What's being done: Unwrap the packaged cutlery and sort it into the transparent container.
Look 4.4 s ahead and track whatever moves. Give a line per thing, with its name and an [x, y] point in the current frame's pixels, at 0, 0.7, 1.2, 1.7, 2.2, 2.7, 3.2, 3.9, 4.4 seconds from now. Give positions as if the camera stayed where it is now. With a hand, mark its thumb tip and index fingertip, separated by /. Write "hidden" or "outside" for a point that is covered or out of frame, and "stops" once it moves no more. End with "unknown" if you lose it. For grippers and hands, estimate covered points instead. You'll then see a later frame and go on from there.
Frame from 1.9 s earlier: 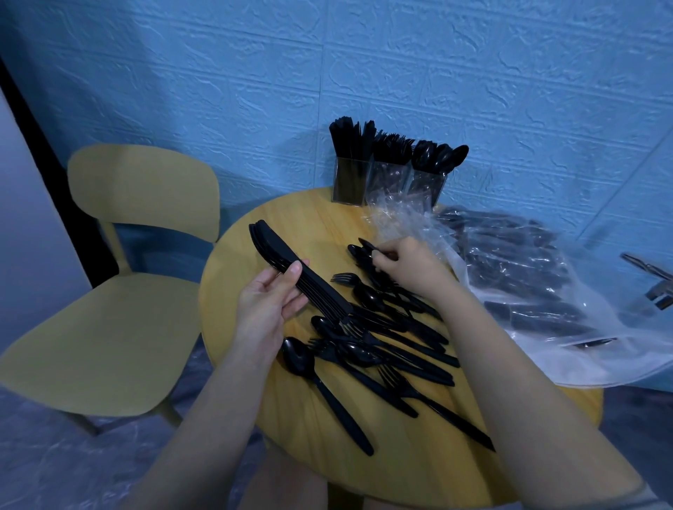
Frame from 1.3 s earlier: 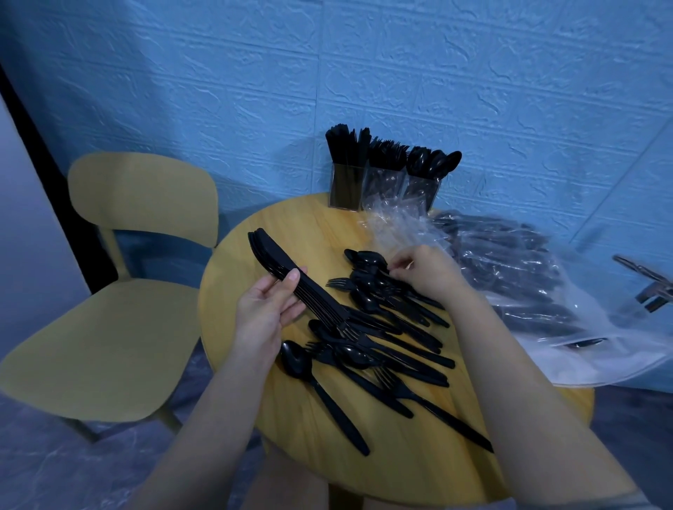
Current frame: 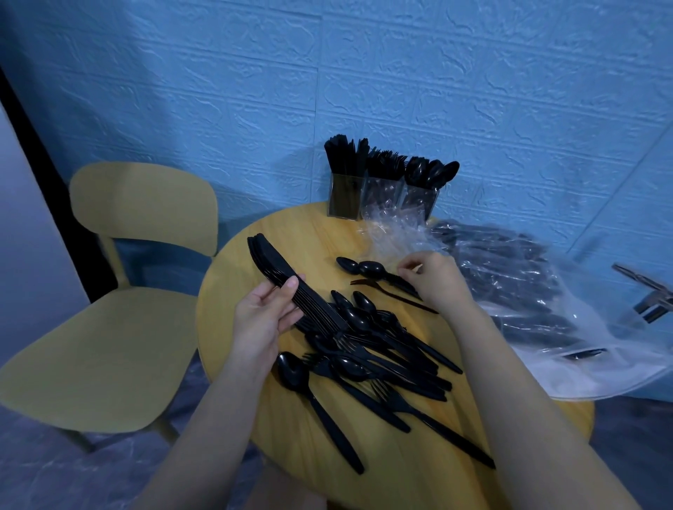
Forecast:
bunch of black plastic knives: [297, 287] [293, 287] [297, 272] [362, 243] [378, 181] [368, 138] [356, 152] [341, 154] [336, 160]
left hand: [295, 278]/[295, 270] [291, 276]/[288, 269] [298, 265]/[297, 257] [369, 233]/[374, 228] [344, 189]/[353, 178] [329, 188]/[339, 165] [329, 181]/[337, 168] [330, 183]/[337, 166] [328, 193]/[336, 177]
right hand: [400, 267]/[399, 266] [392, 281]/[389, 282] [389, 282]/[388, 285] [344, 215]/[345, 216] [372, 162]/[382, 172] [367, 119]/[376, 128] [346, 148]/[361, 149] [339, 141]/[338, 117] [337, 154]/[337, 129]

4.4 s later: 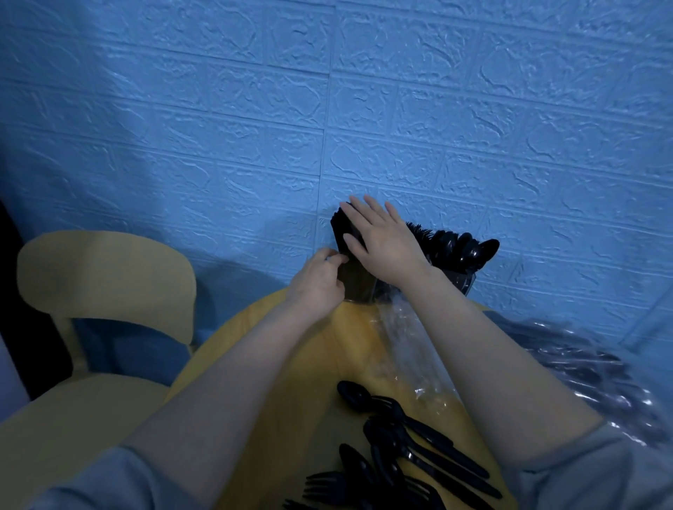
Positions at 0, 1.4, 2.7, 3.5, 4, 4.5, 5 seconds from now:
left hand: [334, 277]/[344, 254] outside outside outside outside outside outside
right hand: [347, 232]/[346, 200] outside outside outside outside outside outside

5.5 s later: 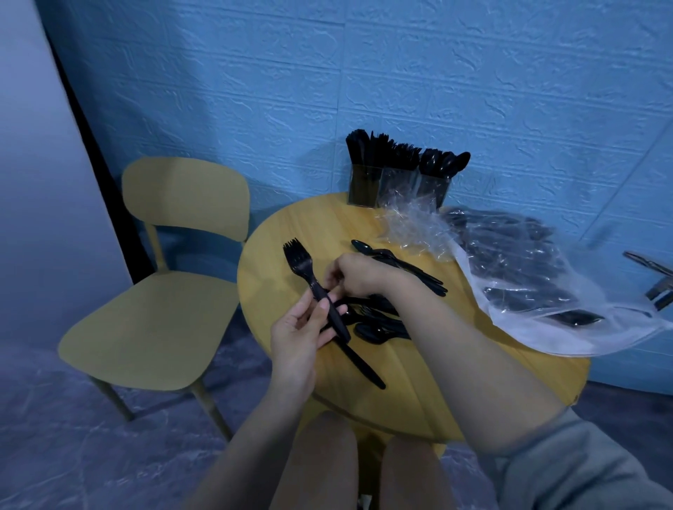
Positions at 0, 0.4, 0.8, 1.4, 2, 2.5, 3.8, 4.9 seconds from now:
black plastic fork: [317, 289] [322, 289] [338, 296] [335, 295] [339, 297] [330, 297] [319, 280] [345, 237]
black plastic fork: [360, 301] [364, 244] [348, 301] hidden hidden hidden hidden hidden
black plastic fork: hidden [401, 326] [401, 326] [396, 328] [357, 290] [336, 295] hidden hidden
black plastic fork: hidden [372, 304] [372, 304] [372, 304] [372, 304] [372, 304] [333, 269] hidden
black plastic fork: hidden hidden hidden hidden hidden [362, 277] [362, 277] [360, 226]
left hand: [325, 299]/[320, 282] [331, 300]/[325, 280] [343, 308]/[347, 286] [339, 307]/[340, 287] [345, 311]/[346, 291] [339, 310]/[343, 292] [333, 289]/[331, 278] [355, 243]/[362, 229]
right hand: [326, 296]/[324, 288] [361, 211]/[364, 206] [336, 265]/[343, 261] [372, 313]/[366, 308] [351, 254]/[352, 249] [341, 251]/[347, 242] [342, 239]/[341, 244] [355, 192]/[364, 196]

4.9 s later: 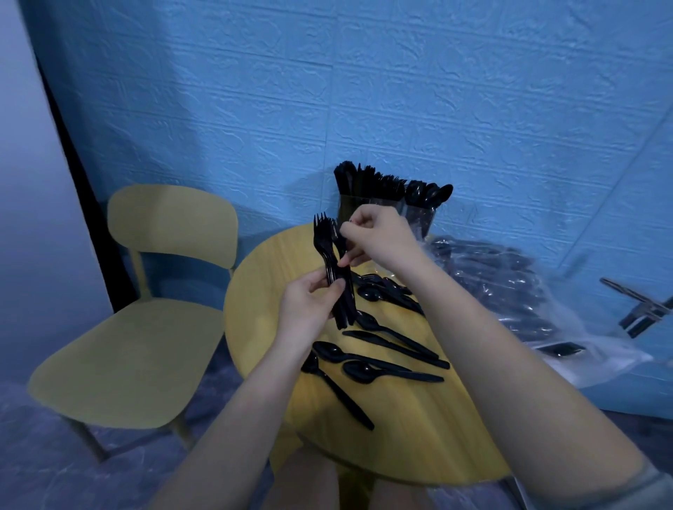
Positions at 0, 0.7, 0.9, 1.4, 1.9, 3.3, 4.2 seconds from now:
black plastic fork: [332, 272] [348, 289] [352, 284] [334, 274] [333, 272] [406, 207] [411, 164]
left hand: [342, 278]/[349, 264] [348, 293]/[360, 288] [351, 291]/[363, 285] [339, 280]/[346, 275] [337, 276]/[343, 270] [400, 204]/[409, 213] [379, 205]/[380, 186]
right hand: [342, 229]/[350, 234] [357, 233]/[355, 239] [357, 230]/[362, 235] [368, 270]/[366, 259] [384, 242]/[378, 238] [402, 190]/[405, 199] [408, 148]/[415, 150]

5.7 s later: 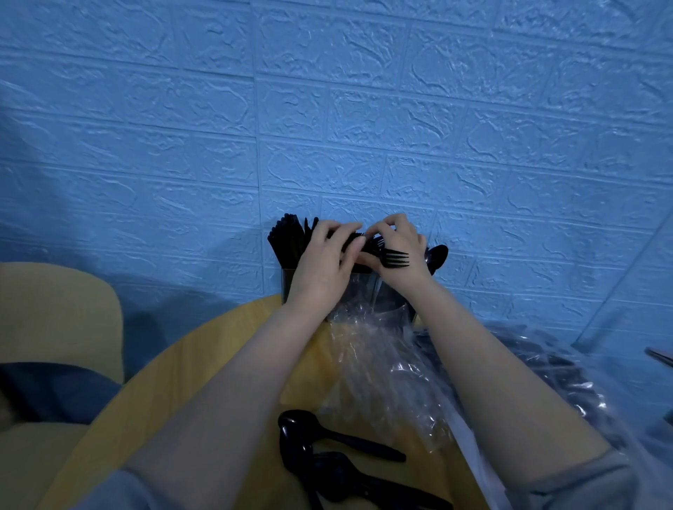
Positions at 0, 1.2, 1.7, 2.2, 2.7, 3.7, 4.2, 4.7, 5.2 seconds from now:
black plastic fork: [385, 254] [397, 214] [385, 227] hidden hidden hidden hidden hidden hidden
black plastic knife: outside outside outside outside outside outside [331, 460] [353, 261] [336, 230]
left hand: [363, 243]/[362, 223] [347, 259]/[354, 248] [330, 287]/[354, 252] [341, 292]/[353, 258] [297, 476]/[303, 470] outside [313, 432]/[325, 409] [287, 291]/[294, 269] [295, 296]/[304, 257]
right hand: [351, 252]/[366, 236] [418, 192]/[425, 175] [397, 211]/[398, 194] [368, 264]/[368, 236] [342, 501]/[339, 490] outside [332, 447]/[323, 428] [369, 235]/[370, 228] [347, 221]/[345, 207]

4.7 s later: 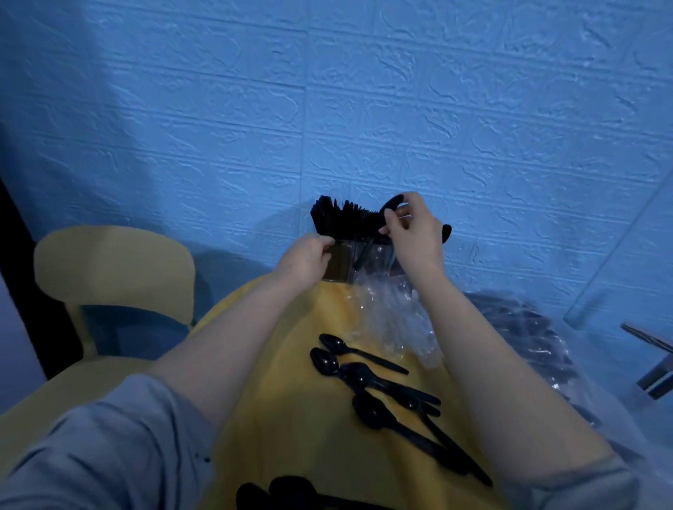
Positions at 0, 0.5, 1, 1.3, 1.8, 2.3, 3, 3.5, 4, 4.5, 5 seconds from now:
black plastic knife: [379, 226] [365, 207] hidden hidden hidden hidden hidden hidden hidden hidden hidden
black plastic spoon: outside outside outside outside outside outside [273, 490] [267, 482] [260, 480] [271, 475] [309, 456]
black plastic spoon: [341, 504] [341, 504] [341, 504] [341, 504] [341, 504] [338, 502] [357, 471] [283, 474] [273, 465] [281, 462] hidden
black plastic spoon: outside outside outside outside outside outside outside outside outside [322, 469] [316, 474]
left hand: [326, 252]/[330, 237] [329, 259]/[336, 230] [328, 267]/[335, 237] [322, 290]/[331, 265] [268, 456]/[265, 435] [233, 484]/[231, 455] [275, 448]/[264, 395] [265, 435]/[261, 393] [257, 429]/[256, 392] [274, 418]/[283, 383] [310, 401]/[320, 364]
right hand: [391, 210]/[391, 204] [373, 201]/[372, 190] [354, 225]/[358, 202] [353, 257]/[352, 248] [361, 455]/[355, 444] outside/[355, 487] [342, 450]/[344, 462] [265, 458]/[274, 466] [298, 462]/[311, 440] [336, 387]/[336, 373] [325, 384]/[323, 370]

